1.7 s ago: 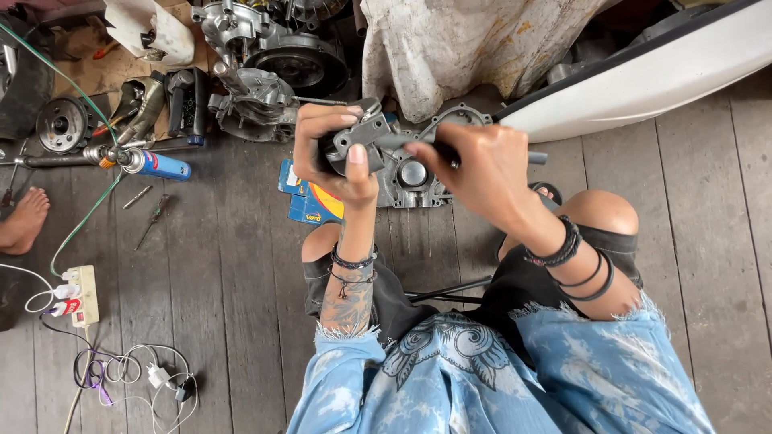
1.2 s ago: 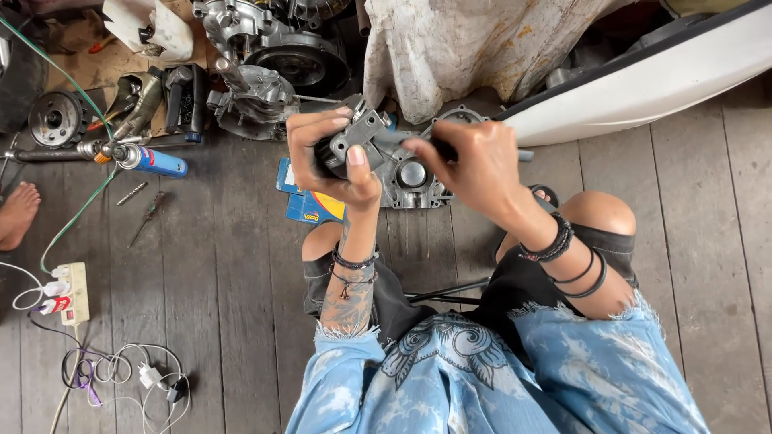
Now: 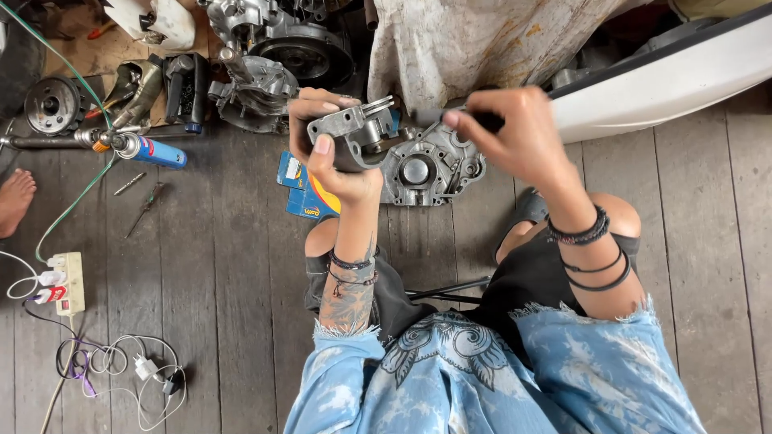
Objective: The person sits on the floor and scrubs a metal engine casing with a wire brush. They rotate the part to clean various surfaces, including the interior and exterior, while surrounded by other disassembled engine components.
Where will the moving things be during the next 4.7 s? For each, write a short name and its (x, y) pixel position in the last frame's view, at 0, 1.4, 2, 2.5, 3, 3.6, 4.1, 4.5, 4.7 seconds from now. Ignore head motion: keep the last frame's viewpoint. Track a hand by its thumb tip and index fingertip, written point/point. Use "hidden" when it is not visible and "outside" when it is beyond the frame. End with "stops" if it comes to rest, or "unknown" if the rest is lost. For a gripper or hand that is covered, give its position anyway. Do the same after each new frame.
gray domed metal engine casing: (353, 131) (353, 117) (352, 119) (385, 114) (408, 111) (418, 120) (416, 122) stops
dark gray long-handled brush: (482, 121) (455, 137) (451, 139) (515, 86) (497, 110) (511, 103) (484, 137) (492, 126) (494, 125)
left hand: (324, 138)/(338, 121) (306, 104)/(310, 84) (306, 107)/(321, 89) (339, 88)/(377, 79) (381, 74)/(415, 71) (403, 87)/(421, 88) (395, 83)/(421, 89) stops
right hand: (447, 117)/(472, 134) (421, 133)/(450, 147) (420, 134)/(446, 148) (502, 70)/(503, 110) (466, 104)/(483, 109) (490, 86)/(500, 99) (452, 137)/(466, 139) (460, 121)/(474, 132) (460, 121)/(473, 127)

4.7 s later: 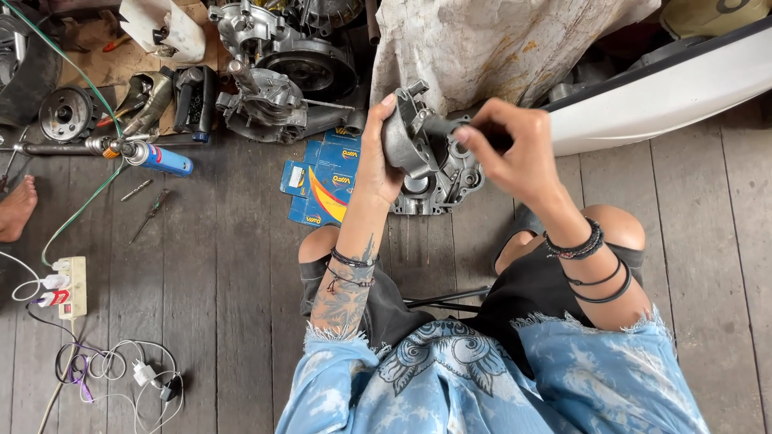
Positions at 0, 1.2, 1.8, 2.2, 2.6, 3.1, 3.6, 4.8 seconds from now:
gray domed metal engine casing: (410, 133) (379, 124) (371, 119) (373, 120) (377, 121) (366, 120) (376, 124) (369, 121)
dark gray long-handled brush: (487, 135) (480, 144) (456, 164) (457, 161) (459, 160) (449, 174) (469, 149) (455, 159)
left hand: (395, 97)/(416, 104) (391, 120)/(372, 109) (383, 119)/(357, 100) (384, 119)/(362, 99) (393, 121)/(366, 101) (377, 117)/(355, 101) (352, 102)/(356, 95) (333, 107)/(364, 93)
right hand: (455, 131)/(468, 137) (453, 134)/(459, 150) (434, 145)/(444, 173) (437, 142)/(445, 173) (439, 141)/(444, 176) (430, 149)/(445, 183) (462, 124)/(457, 159) (438, 158)/(432, 144)

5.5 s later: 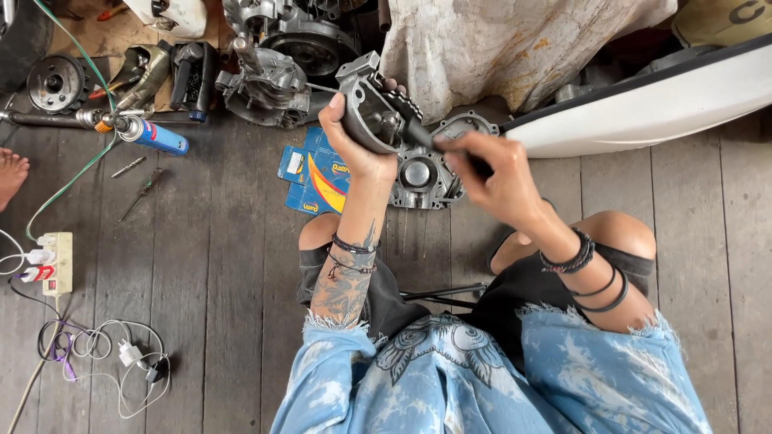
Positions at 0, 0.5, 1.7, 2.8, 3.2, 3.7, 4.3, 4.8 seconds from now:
gray domed metal engine casing: (374, 107) (371, 107) (391, 111) (424, 121) (420, 123) (422, 123) stops
dark gray long-handled brush: (468, 159) (469, 155) (466, 166) (488, 140) (489, 138) (488, 138) (490, 138) (502, 122)
left hand: (337, 99)/(372, 82) (334, 98)/(373, 79) (358, 87)/(389, 79) (407, 98)/(408, 83) (401, 91)/(414, 74) (410, 93)/(414, 81) (404, 87)/(417, 73) (402, 96)/(412, 77)
right hand: (448, 157)/(441, 151) (446, 144)/(439, 146) (443, 160)/(441, 157) (462, 132)/(458, 127) (465, 121)/(458, 120) (465, 123)/(454, 121) (468, 122)/(456, 118) (481, 111)/(474, 99)

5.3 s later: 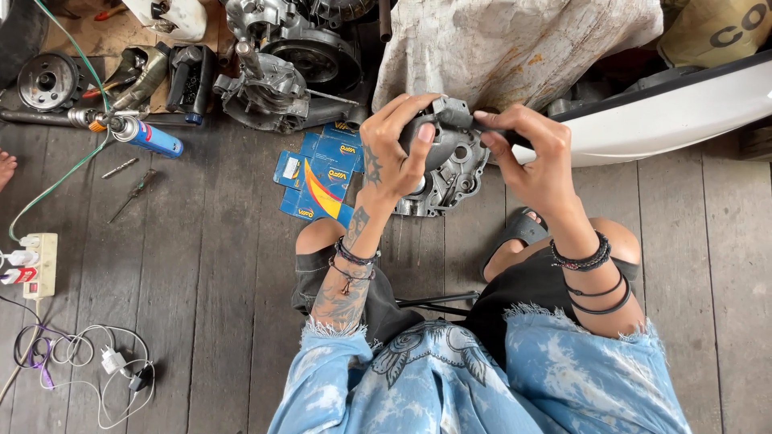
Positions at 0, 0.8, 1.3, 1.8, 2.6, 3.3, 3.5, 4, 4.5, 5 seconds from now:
gray domed metal engine casing: (434, 133) (433, 137) (448, 157) (447, 162) (443, 164) (448, 169) (450, 170) (447, 169) (436, 160) (412, 105)
dark gray long-handled brush: (507, 134) (515, 128) (535, 118) (534, 128) (540, 130) (544, 131) (537, 125) (536, 126) (548, 116) (520, 110)
left hand: (428, 123)/(446, 100) (417, 129)/(443, 106) (455, 142)/(463, 124) (455, 143)/(463, 131) (444, 141)/(464, 134) (447, 145)/(471, 141) (455, 142)/(474, 141) (455, 139)/(467, 138) (439, 127)/(459, 126) (376, 87)/(402, 93)
right hand: (482, 127)/(478, 126) (497, 127)/(495, 129) (498, 116)/(517, 116) (483, 151)/(505, 134) (488, 161)/(509, 139) (500, 156)/(519, 133) (491, 145)/(512, 127) (490, 142)/(510, 127) (522, 98)/(518, 106) (512, 109)/(503, 95)

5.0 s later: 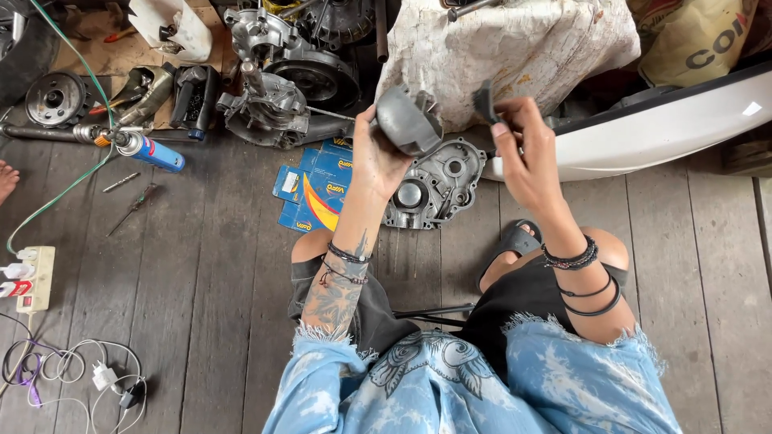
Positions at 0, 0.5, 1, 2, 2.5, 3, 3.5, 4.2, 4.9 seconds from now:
gray domed metal engine casing: (408, 121) (419, 136) (408, 139) (406, 137) (405, 134) (405, 137) (404, 138) (412, 130) (415, 143)
dark gray long-handled brush: (509, 124) (480, 161) (471, 160) (467, 165) (460, 174) (452, 178) (454, 177) (475, 150) (478, 168)
left hand: (374, 103)/(398, 109) (408, 110)/(428, 110) (404, 114)/(409, 109) (398, 106)/(400, 113) (388, 99)/(407, 100) (393, 103)/(411, 106) (388, 104)/(409, 107) (382, 100)/(401, 108) (388, 116)/(421, 106)
right hand: (501, 123)/(493, 111) (454, 154)/(458, 144) (449, 155)/(457, 154) (444, 160)/(451, 158) (432, 167)/(436, 168) (427, 175)/(430, 174) (430, 170)/(435, 171) (455, 140)/(462, 144) (450, 159)/(454, 157)

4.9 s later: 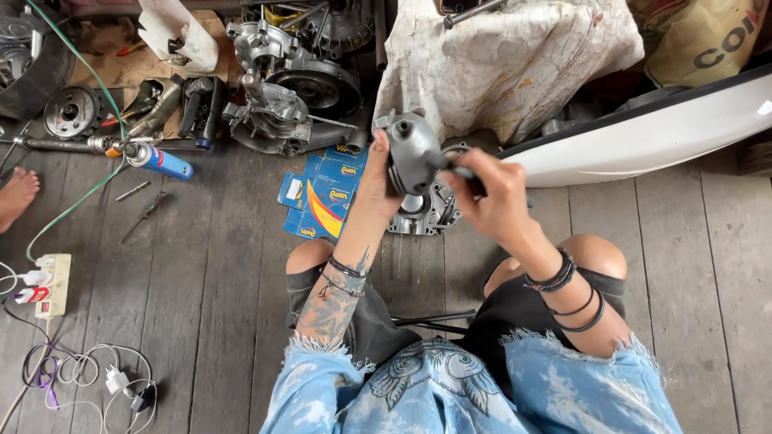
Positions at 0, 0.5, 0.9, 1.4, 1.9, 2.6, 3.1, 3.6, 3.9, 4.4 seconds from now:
gray domed metal engine casing: (411, 152) (404, 139) (403, 143) (402, 150) (400, 151) (411, 173) (401, 164) (404, 169) (400, 163) (405, 169)
dark gray long-handled brush: (473, 178) (469, 173) (475, 164) (456, 183) (451, 193) (471, 177) (456, 203) (473, 179) (465, 192) (473, 181)
left hand: (384, 126)/(418, 114) (388, 124)/(401, 99) (395, 130)/(404, 108) (411, 117)/(399, 153) (398, 112)/(387, 154) (418, 135)/(401, 171) (393, 111)/(433, 140) (395, 118)/(433, 134) (387, 112)/(431, 139) (393, 120)/(431, 142)
right hand: (445, 170)/(449, 167) (446, 166)/(451, 165) (452, 154)/(462, 157) (431, 173)/(434, 174) (428, 190)/(432, 191) (449, 171)/(452, 171) (428, 201)/(431, 199) (446, 173)/(447, 166) (439, 190)/(442, 190) (445, 172)/(450, 172)

